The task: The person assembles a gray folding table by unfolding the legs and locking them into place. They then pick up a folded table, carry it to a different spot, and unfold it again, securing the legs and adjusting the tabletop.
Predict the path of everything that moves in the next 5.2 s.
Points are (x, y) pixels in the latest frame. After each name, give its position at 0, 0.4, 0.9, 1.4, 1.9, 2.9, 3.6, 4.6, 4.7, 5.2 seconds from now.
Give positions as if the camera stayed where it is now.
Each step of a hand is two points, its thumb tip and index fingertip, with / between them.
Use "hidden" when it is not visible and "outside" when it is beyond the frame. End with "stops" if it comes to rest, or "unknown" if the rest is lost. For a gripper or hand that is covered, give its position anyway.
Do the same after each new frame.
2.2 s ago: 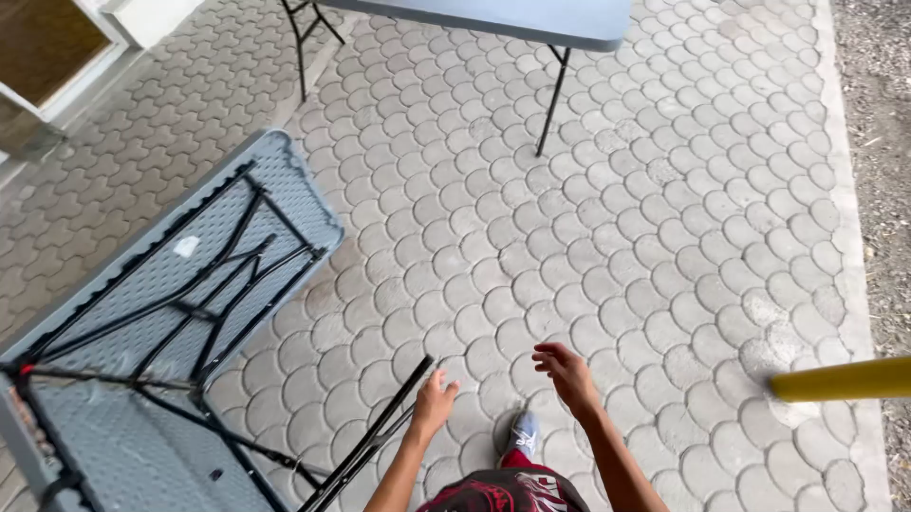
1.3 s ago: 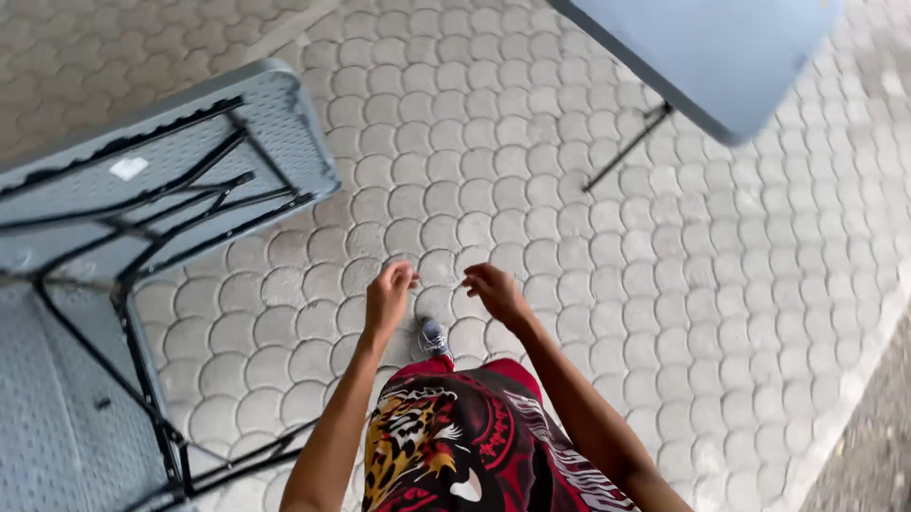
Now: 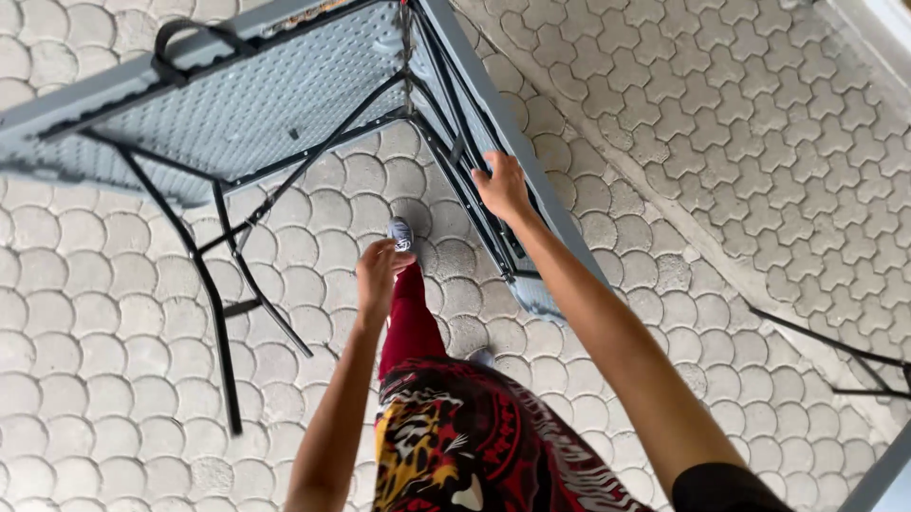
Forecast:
gray folding table: (403, 71) (423, 60) (432, 46) (433, 49) (429, 62) (521, 271) (520, 257) (526, 262) (516, 257) (508, 260)
left hand: (390, 246)/(396, 241) (449, 140)/(455, 138) (449, 92)/(447, 84) (404, 109)/(406, 115) (335, 201)/(333, 203) (332, 425)/(335, 424) (403, 480)/(403, 472) (457, 375)/(447, 375) (457, 373)/(448, 373) (457, 368)/(445, 355)
right hand: (474, 171)/(485, 156) (477, 125)/(509, 118) (477, 111)/(504, 112) (474, 107)/(507, 117) (480, 104)/(507, 115) (562, 273)/(592, 246) (586, 405)/(588, 388) (480, 294)/(486, 281) (473, 288)/(487, 270) (449, 266)/(454, 274)

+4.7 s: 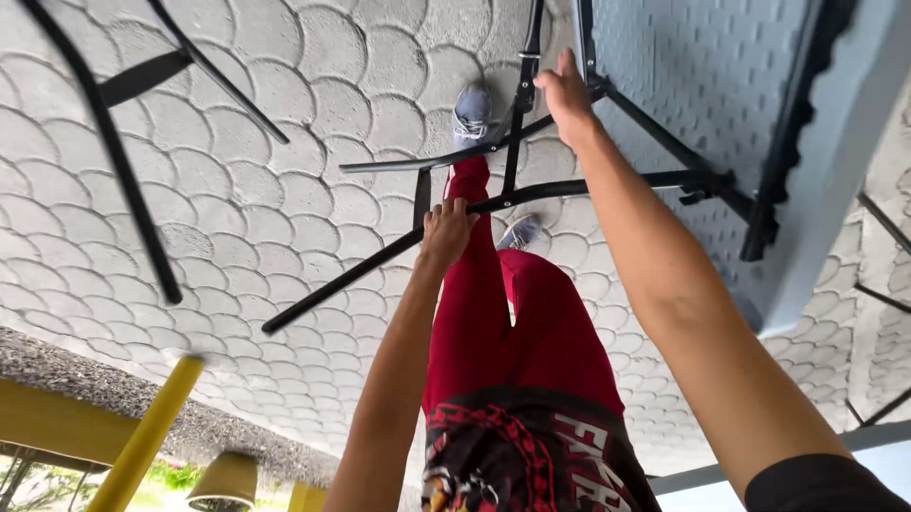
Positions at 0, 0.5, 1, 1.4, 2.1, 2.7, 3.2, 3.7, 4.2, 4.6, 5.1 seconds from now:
gray folding table: (690, 78) (653, 70) (694, 94) outside outside outside outside outside outside hidden hidden
left hand: (475, 214)/(461, 209) (477, 210)/(463, 188) (486, 210)/(464, 180) (495, 293)/(477, 267) (551, 456)/(552, 421) (701, 421)/(689, 392) (749, 293)/(701, 277) (878, 280)/(808, 282) outside outside unknown
right hand: (537, 84)/(569, 48) (505, 25)/(507, 42) (520, 111)/(536, 91) (604, 335)/(603, 311) (660, 447)/(656, 420) (759, 419)/(749, 393) (774, 345)/(789, 315) (819, 309)/(909, 295) outside outside unknown

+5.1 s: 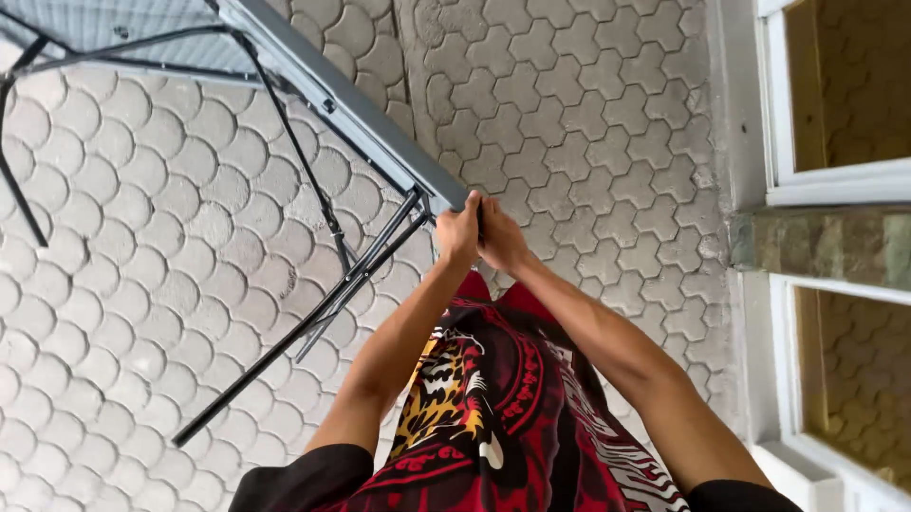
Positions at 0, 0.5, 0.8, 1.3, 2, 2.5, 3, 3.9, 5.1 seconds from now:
gray folding table: (249, 28) (310, 35) (338, 60) (361, 69) (328, 62) (328, 62) (328, 62) (328, 62) (235, 44)
left hand: (476, 193)/(468, 215) (532, 87)/(524, 120) (546, 40)/(542, 76) (558, 30)/(557, 60) (520, 267)/(528, 267) (519, 473)/(520, 463) outside (47, 452)/(69, 445) (115, 23)/outside
right hand: (478, 234)/(478, 207) (541, 129)/(531, 96) (562, 87)/(545, 56) (573, 66)/(554, 35) (557, 151)/(542, 138) (490, 343)/(476, 343) (382, 402)/(371, 400) (225, 341)/(224, 323) (179, 46)/outside

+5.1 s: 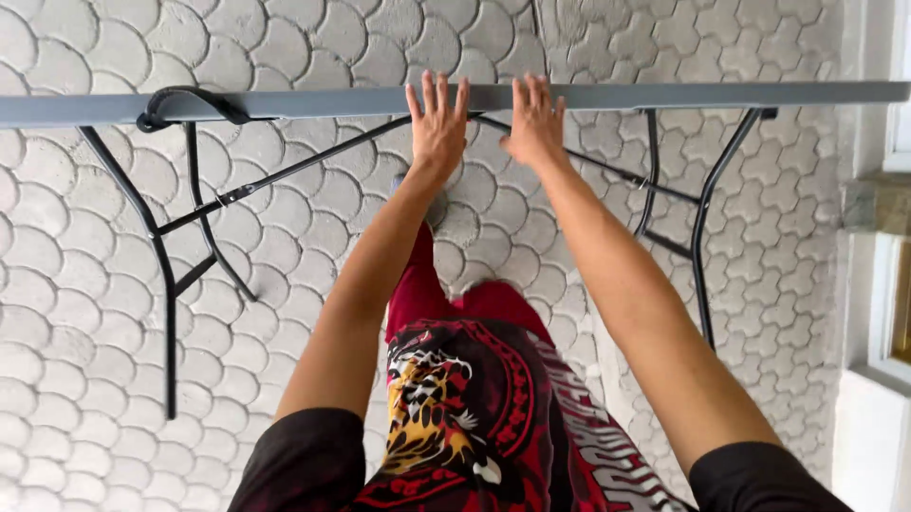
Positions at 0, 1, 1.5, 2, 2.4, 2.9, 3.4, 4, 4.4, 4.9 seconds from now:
gray folding table: (477, 100) (474, 107) (464, 97) (444, 116) (444, 116) (444, 116) (463, 103) (416, 102) (382, 120) (355, 176)
left hand: (455, 131)/(460, 77) (443, 117)/(457, 74) (339, 309)/(308, 307) (296, 383)/(286, 377) (154, 451)/(153, 443) (75, 319)/(72, 311) (29, 153)/(21, 128) (53, 142)/(20, 87) (58, 148)/(18, 92) (22, 223)/outside
right hand: (509, 142)/(520, 80) (502, 140)/(512, 84) (504, 118)/(517, 70) (380, 255)/(380, 208) (279, 323)/(277, 280) (167, 179)/(160, 135) (169, 114)/(174, 101) (209, 172)/(209, 127) (216, 162)/(235, 173) (196, 265)/(219, 275)

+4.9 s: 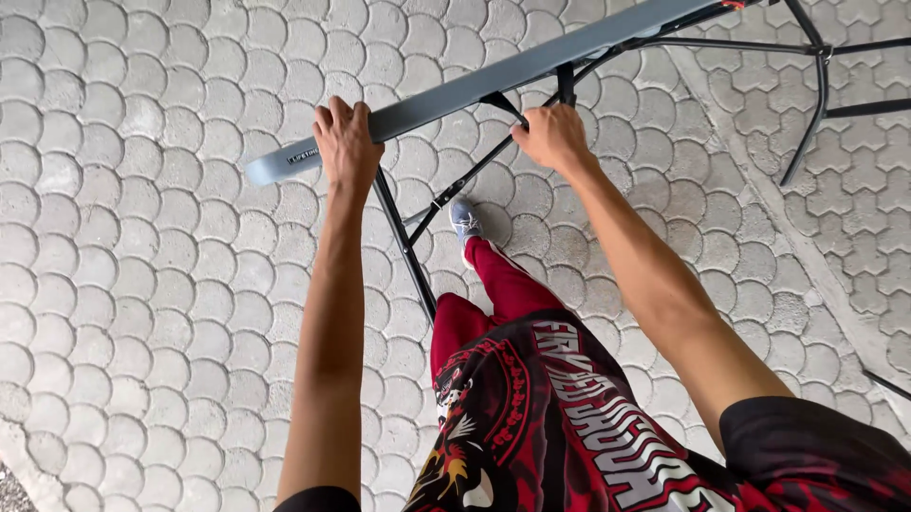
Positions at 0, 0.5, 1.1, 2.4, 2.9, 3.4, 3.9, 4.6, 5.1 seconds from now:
gray folding table: (612, 36) (621, 139) (737, 175) (643, 370) (639, 404) (693, 408) stops
left hand: (370, 145)/(362, 115) (411, 315)/(409, 297) (467, 403)/(462, 403) outside outside outside outside outside outside
right hand: (518, 131)/(536, 138) (566, 296)/(599, 321) (620, 397)/(642, 393) outside outside outside outside outside outside

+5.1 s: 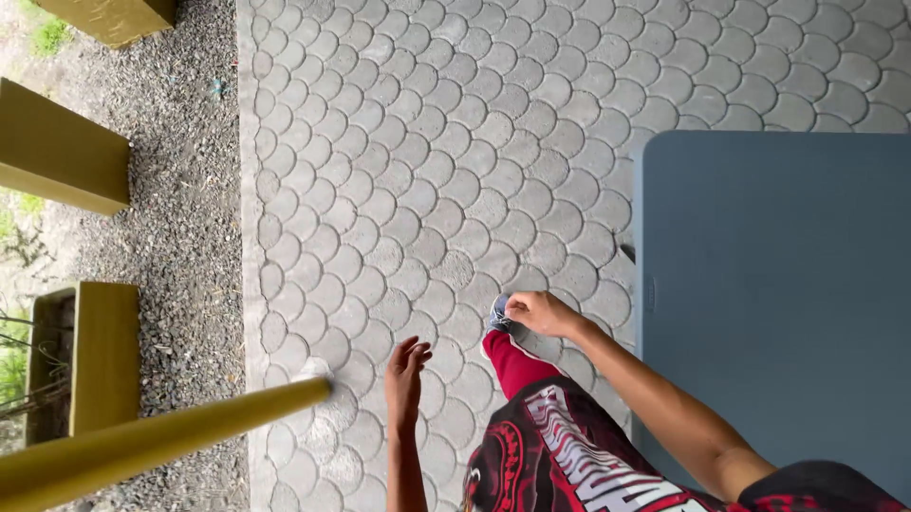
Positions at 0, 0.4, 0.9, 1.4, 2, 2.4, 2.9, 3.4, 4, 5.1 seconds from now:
gray folding table: (797, 299) (797, 299) (797, 299) (797, 299) (797, 299) (797, 299) (797, 299) (797, 299) (797, 299) outside
left hand: (419, 348)/(420, 338) (407, 184)/(410, 185) outside/(522, 4) outside outside outside outside outside outside outside
right hand: (510, 314)/(511, 314) (497, 156)/(495, 158) (602, 1)/(599, 9) outside/(741, 5) outside outside outside outside outside outside

